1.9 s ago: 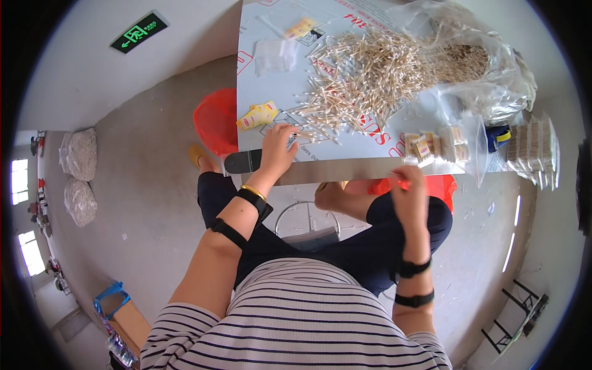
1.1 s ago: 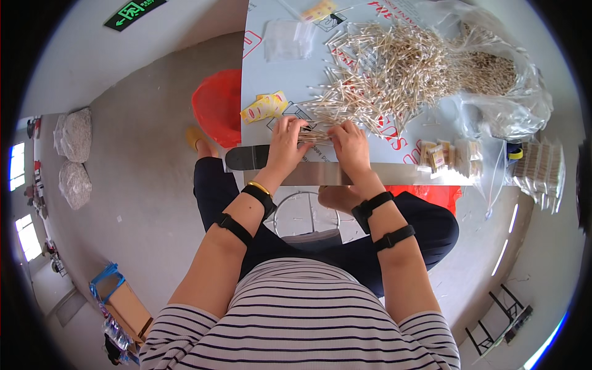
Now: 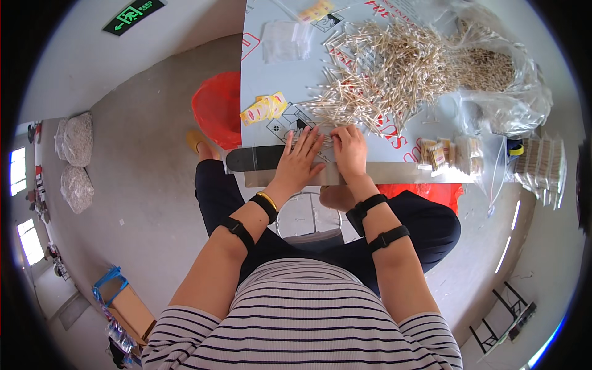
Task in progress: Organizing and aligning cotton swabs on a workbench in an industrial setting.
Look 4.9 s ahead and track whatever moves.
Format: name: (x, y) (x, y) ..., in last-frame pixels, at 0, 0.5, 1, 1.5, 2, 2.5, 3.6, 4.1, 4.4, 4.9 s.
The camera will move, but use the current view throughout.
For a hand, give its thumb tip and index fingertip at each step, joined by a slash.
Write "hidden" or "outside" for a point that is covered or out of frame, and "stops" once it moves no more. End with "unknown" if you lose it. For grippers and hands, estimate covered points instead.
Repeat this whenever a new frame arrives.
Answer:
left hand: (324, 166)/(322, 134) (324, 165)/(321, 134) (293, 146)/(290, 122) (313, 149)/(307, 121) (323, 154)/(316, 125) (313, 141)/(321, 125) (304, 145)/(304, 132) (299, 144)/(299, 125) (300, 145)/(301, 127) (294, 132)/(292, 131)
right hand: (335, 137)/(333, 132) (341, 149)/(341, 145) (327, 161)/(329, 159) (334, 154)/(337, 135) (320, 157)/(336, 135) (335, 158)/(348, 138) (321, 123)/(320, 119) (337, 135)/(334, 127) (331, 129)/(329, 124) (346, 137)/(344, 133)

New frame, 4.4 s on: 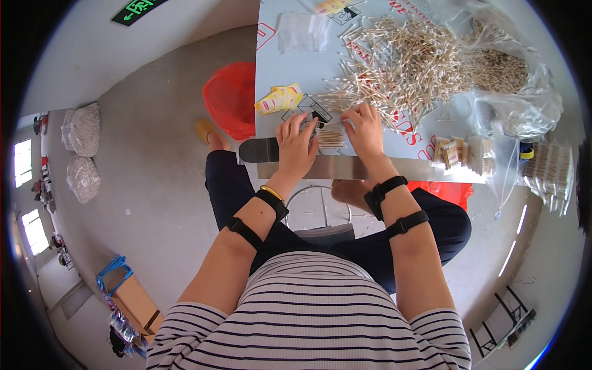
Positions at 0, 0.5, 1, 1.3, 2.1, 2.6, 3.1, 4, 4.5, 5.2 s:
single cotton swab: hidden hidden hidden hidden hidden hidden (337, 120) (317, 117) (332, 143) hidden
left hand: (314, 138)/(316, 119) (308, 125)/(306, 123) (326, 145)/(322, 141) (319, 118)/(316, 112) (323, 143)/(329, 130) (322, 148)/(327, 132) (319, 123)/(320, 116) (300, 124)/(301, 121) (309, 149)/(310, 142) (322, 157)/(322, 148)
right hand: (346, 123)/(344, 117) (361, 132)/(359, 127) (350, 137)/(346, 136) (476, 198)/(478, 193) (345, 114)/(348, 112) (339, 121)/(340, 118) (351, 126)/(354, 123) (336, 126)/(337, 120) (353, 147)/(349, 142) (490, 218)/(496, 216)

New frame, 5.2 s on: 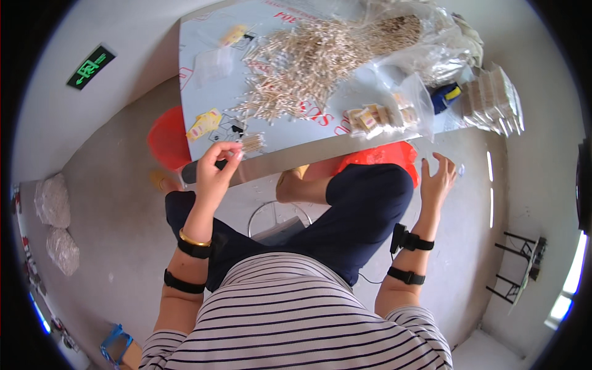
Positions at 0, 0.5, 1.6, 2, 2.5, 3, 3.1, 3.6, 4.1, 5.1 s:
single cotton swab: hidden hidden hidden hidden hidden hidden hidden (258, 131) (249, 153) (255, 163)
left hand: (240, 152)/(239, 146) (236, 132)/(237, 129) (245, 140)/(244, 135) (244, 138)/(244, 130) (251, 141)/(254, 125) (241, 150)/(239, 132) (243, 156)/(238, 135) (251, 156)/(241, 134) (251, 156)/(249, 155) (247, 161)/(257, 174)
right hand: (430, 158)/(435, 153) (263, 135)/(264, 131) (266, 126)/(267, 124) (263, 127)/(263, 125) (283, 127)/(277, 122) (286, 142)/(280, 129) (285, 142)/(280, 128) (272, 132)/(273, 130) (267, 151)/(265, 145) (263, 163)/(262, 157)

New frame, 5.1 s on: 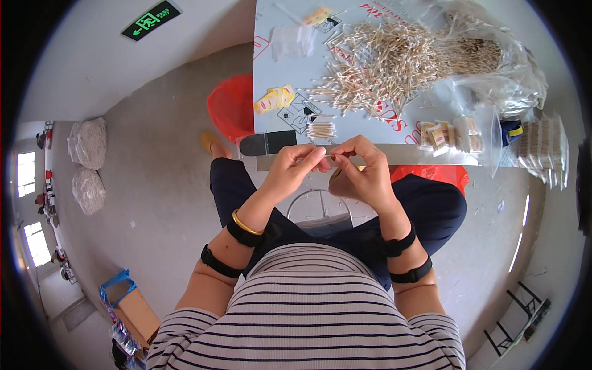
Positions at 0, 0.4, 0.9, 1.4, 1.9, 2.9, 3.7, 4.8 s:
single cotton swab: (328, 154) (332, 123) hidden hidden hidden hidden hidden hidden
left hand: (322, 150)/(326, 165) (307, 161)/(300, 147) (308, 151)/(300, 127) (304, 145)/(297, 124) (313, 149)/(302, 127) unknown
right hand: (337, 157)/(337, 150) (343, 124)/(343, 122) (319, 139)/(322, 115) (309, 148)/(320, 116) (310, 148)/(320, 116) (319, 144)/(322, 116) (339, 154)/(347, 130) (331, 117)/(331, 109)

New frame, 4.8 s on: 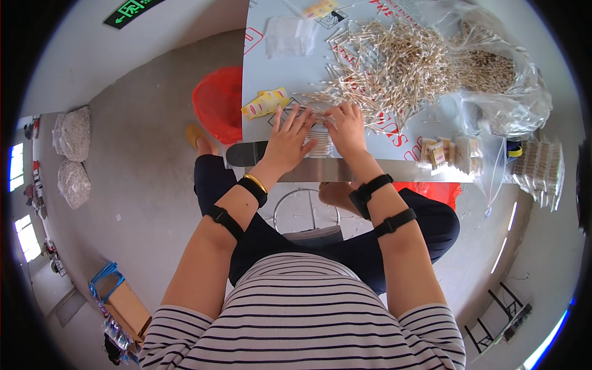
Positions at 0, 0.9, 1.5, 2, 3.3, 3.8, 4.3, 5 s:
left hand: (315, 142)/(313, 114) (327, 135)/(326, 103) (337, 116)/(321, 81) (331, 115)/(321, 76) (325, 121)/(320, 88) (331, 117)/(323, 86) (332, 117)/(321, 83) (332, 115)/(323, 81)
right hand: (327, 124)/(327, 116) (349, 123)/(354, 114) (340, 129)/(358, 103) (342, 127)/(358, 103) (360, 103)/(360, 81) (338, 103)/(338, 80) (351, 109)/(354, 84) (327, 110)/(329, 84)

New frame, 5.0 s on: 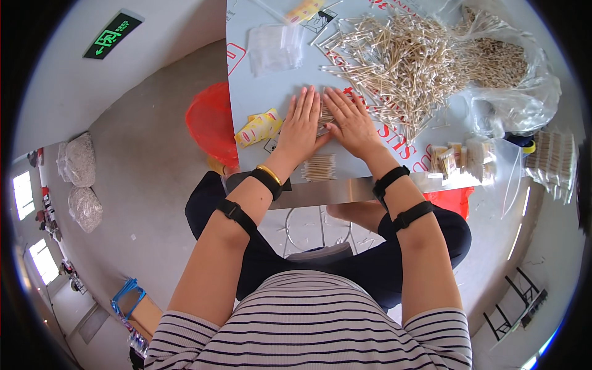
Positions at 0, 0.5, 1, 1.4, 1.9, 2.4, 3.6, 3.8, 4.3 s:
left hand: (332, 130)/(317, 93) (327, 127)/(323, 97) (327, 129)/(327, 101) (324, 131)/(306, 92) (318, 147)/(309, 112) (311, 151)/(303, 95) (324, 138)/(315, 102) (327, 130)/(317, 94) (319, 122)/(308, 85)
right hand: (326, 125)/(325, 96) (355, 121)/(355, 92) (348, 110)/(345, 106) (341, 101)/(340, 98) (318, 144)/(321, 111) (331, 122)/(334, 93) (359, 129)/(357, 107) (365, 125)/(363, 113) (343, 102)/(343, 100)

